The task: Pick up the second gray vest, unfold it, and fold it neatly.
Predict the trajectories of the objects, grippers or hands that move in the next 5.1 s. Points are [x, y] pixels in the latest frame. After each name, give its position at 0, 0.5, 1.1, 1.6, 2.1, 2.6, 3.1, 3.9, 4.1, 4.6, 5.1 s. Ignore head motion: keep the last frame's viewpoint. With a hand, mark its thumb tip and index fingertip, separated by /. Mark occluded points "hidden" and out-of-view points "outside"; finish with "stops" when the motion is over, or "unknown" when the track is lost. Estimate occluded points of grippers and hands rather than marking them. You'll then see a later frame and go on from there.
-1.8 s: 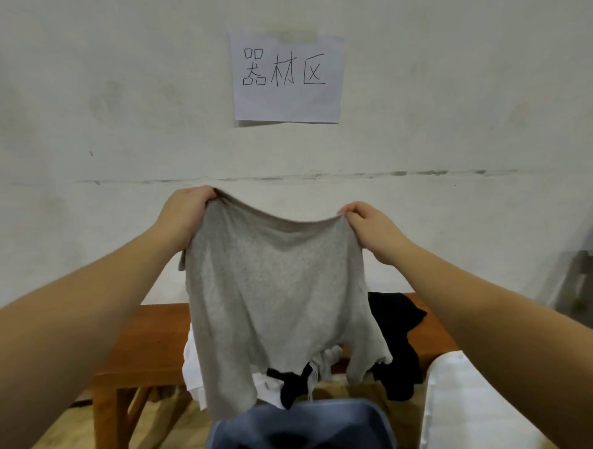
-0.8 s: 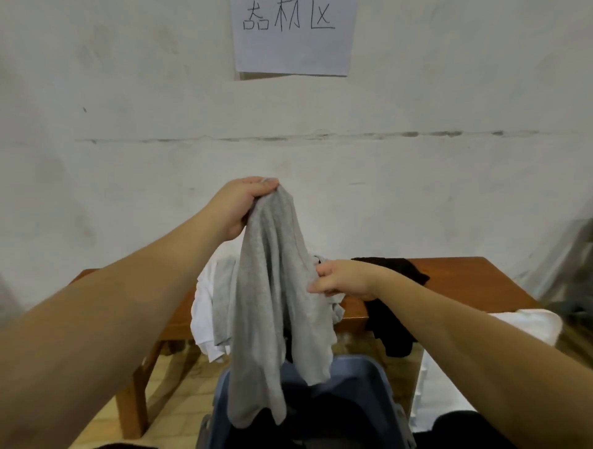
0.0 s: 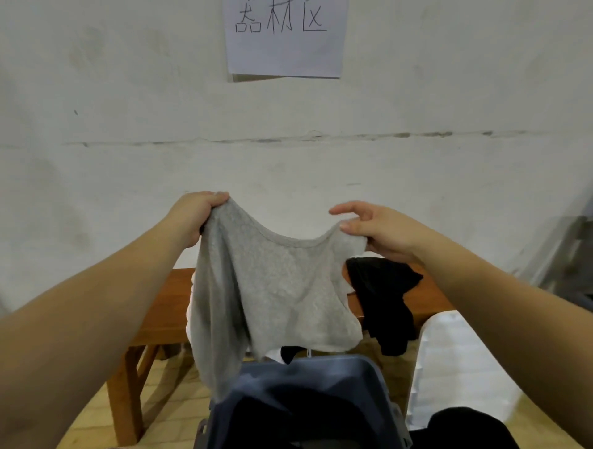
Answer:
gray vest: [273, 292] [287, 308] [321, 270] [300, 271] [288, 261] [286, 277] [275, 293] [234, 300] [237, 306] [267, 306] [264, 314]
left hand: [230, 195]/[230, 199] [266, 201]/[260, 209] [240, 193]/[241, 180] [225, 108]/[225, 97] [196, 81]/[195, 80] [261, 112]/[271, 106] [260, 141]/[272, 139] [216, 126]/[228, 123] [200, 127]/[214, 124] [195, 134]/[200, 129] [255, 153]/[259, 148]
right hand: [338, 228]/[329, 220] [314, 114]/[309, 99] [343, 102]/[342, 90] [365, 133]/[366, 98] [370, 83]/[364, 97] [310, 115]/[312, 126] [302, 201]/[294, 185] [262, 298]/[262, 285] [272, 285]/[284, 292] [309, 244]/[298, 230] [267, 269]/[259, 268]

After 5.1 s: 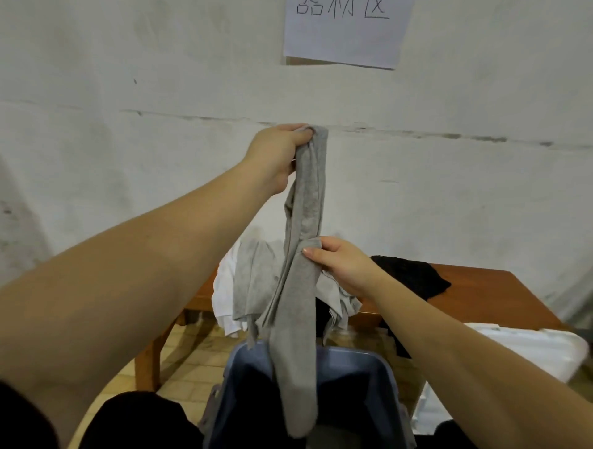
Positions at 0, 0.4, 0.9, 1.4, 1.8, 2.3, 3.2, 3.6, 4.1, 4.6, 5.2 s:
gray vest: [296, 292] [295, 313] [333, 284] [322, 289] [308, 287] [301, 284] [303, 264] [309, 255] [322, 272] [327, 253] [325, 264]
left hand: [309, 133]/[313, 129] [309, 221]/[304, 223] [319, 283]/[293, 240] [276, 222]/[281, 229] [220, 198]/[228, 203] [202, 198]/[213, 196] [208, 196]/[204, 201] [201, 165]/[202, 169] [327, 147]/[330, 152] [340, 153]/[339, 147] [303, 152]/[303, 171]
right hand: [304, 250]/[296, 248] [332, 217]/[321, 214] [345, 206]/[333, 202] [379, 215]/[368, 215] [412, 234]/[402, 236] [410, 233]/[406, 234] [424, 224]/[422, 226] [431, 203]/[411, 205] [338, 163]/[337, 161] [328, 164]/[331, 161] [325, 170]/[332, 171]

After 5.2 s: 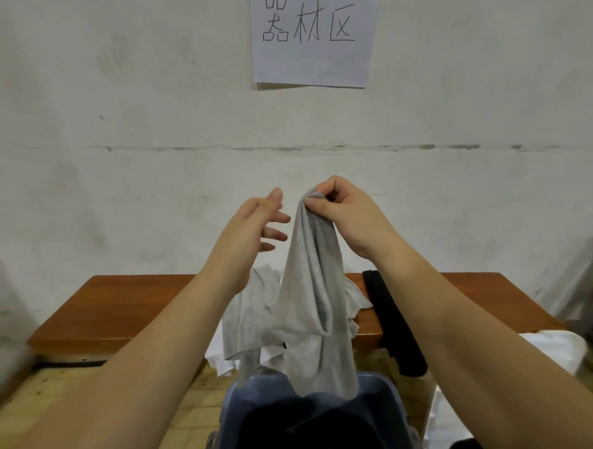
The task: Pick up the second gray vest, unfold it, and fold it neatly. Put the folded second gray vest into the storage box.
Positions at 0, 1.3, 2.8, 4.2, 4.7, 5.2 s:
gray vest: [315, 301] [290, 279] [281, 290] [277, 307] [292, 314] [308, 416]
left hand: [280, 186]/[283, 203] [237, 196]/[247, 200] [244, 263]/[247, 263] [251, 319]/[245, 329] [264, 341]/[271, 345] [266, 413]/[271, 418]
right hand: [305, 201]/[313, 201] [339, 221]/[351, 222] [314, 258]/[308, 257] [296, 304]/[294, 302] [312, 289]/[304, 292] [339, 386]/[335, 398]

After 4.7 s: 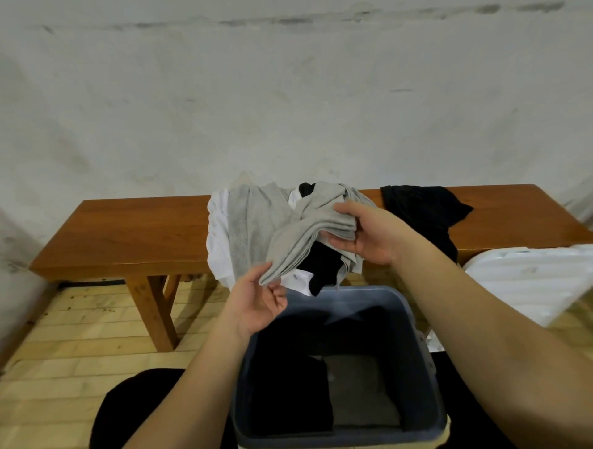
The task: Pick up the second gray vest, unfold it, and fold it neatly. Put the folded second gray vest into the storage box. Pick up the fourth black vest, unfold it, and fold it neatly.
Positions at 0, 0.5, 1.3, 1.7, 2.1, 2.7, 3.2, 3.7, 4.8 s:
gray vest: [306, 236] [328, 329] [299, 339] [295, 372] [295, 371] [315, 368] stops
left hand: [277, 265]/[285, 269] [282, 330]/[288, 334] [266, 358]/[262, 362] [275, 405]/[263, 418] [270, 408]/[267, 415] [310, 356]/[312, 362] [372, 283]/[376, 286] [424, 270]/[417, 239] [412, 219]/[408, 229]
right hand: [331, 208]/[322, 211] [357, 306]/[352, 316] [326, 358]/[328, 362] [323, 408]/[323, 410] [331, 416]/[335, 420] [350, 371]/[353, 383] [420, 288]/[415, 283] [433, 271]/[435, 239] [436, 226]/[426, 224]

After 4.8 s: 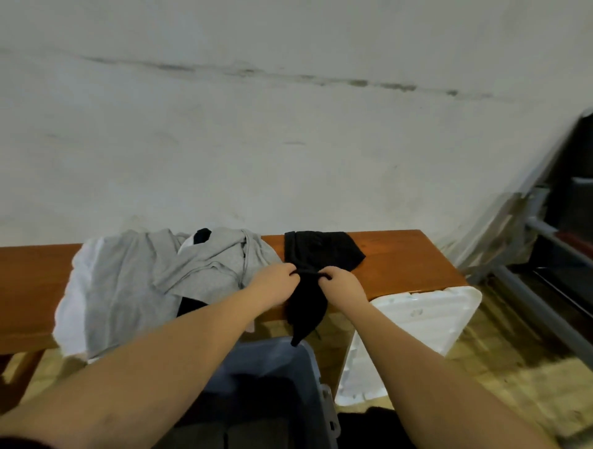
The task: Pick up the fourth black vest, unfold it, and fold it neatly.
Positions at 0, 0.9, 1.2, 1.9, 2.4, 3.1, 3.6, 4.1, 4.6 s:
black vest: [313, 273] [265, 259] [250, 267] [194, 246] [175, 274] [192, 306] [232, 291] [238, 275] [232, 262]
left hand: [296, 272]/[293, 283] [252, 114]/[265, 136] [249, 165]/[240, 170] [103, 65]/[123, 73] [66, 105]/[80, 119] [151, 165]/[157, 178] [161, 181]/[205, 249] outside/[12, 32] outside
right hand: [322, 278]/[315, 276] [317, 107]/[306, 113] [313, 66]/[306, 81] [267, 253]/[263, 254] [310, 313]/[315, 322] [246, 175]/[231, 163] [246, 3]/outside outside/[300, 16] [349, 49]/[342, 18]

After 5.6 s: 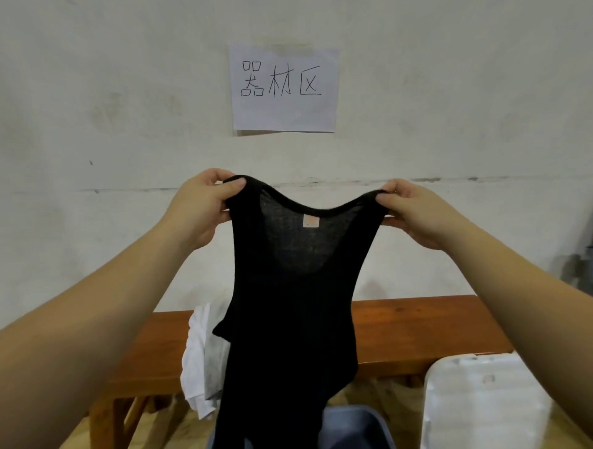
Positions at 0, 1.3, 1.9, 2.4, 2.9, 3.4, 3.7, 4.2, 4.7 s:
black vest: [292, 319] [260, 344] [264, 361] [280, 372] [287, 393] [288, 417] [278, 412] [289, 387] [279, 378]
left hand: [244, 183]/[240, 183] [251, 207]/[261, 206] [227, 213]/[233, 210] [276, 252]/[278, 247] [274, 395]/[274, 373] [240, 370]/[245, 364] [206, 347]/[214, 344] [176, 328]/[172, 327] [161, 335]/[179, 333]
right hand: [374, 200]/[376, 201] [286, 363]/[293, 364] [326, 327]/[318, 321] [277, 336]/[273, 334] [307, 337]/[295, 326] [338, 350]/[329, 346] [382, 350]/[374, 350] [398, 326]/[396, 324] [403, 326]/[391, 314]

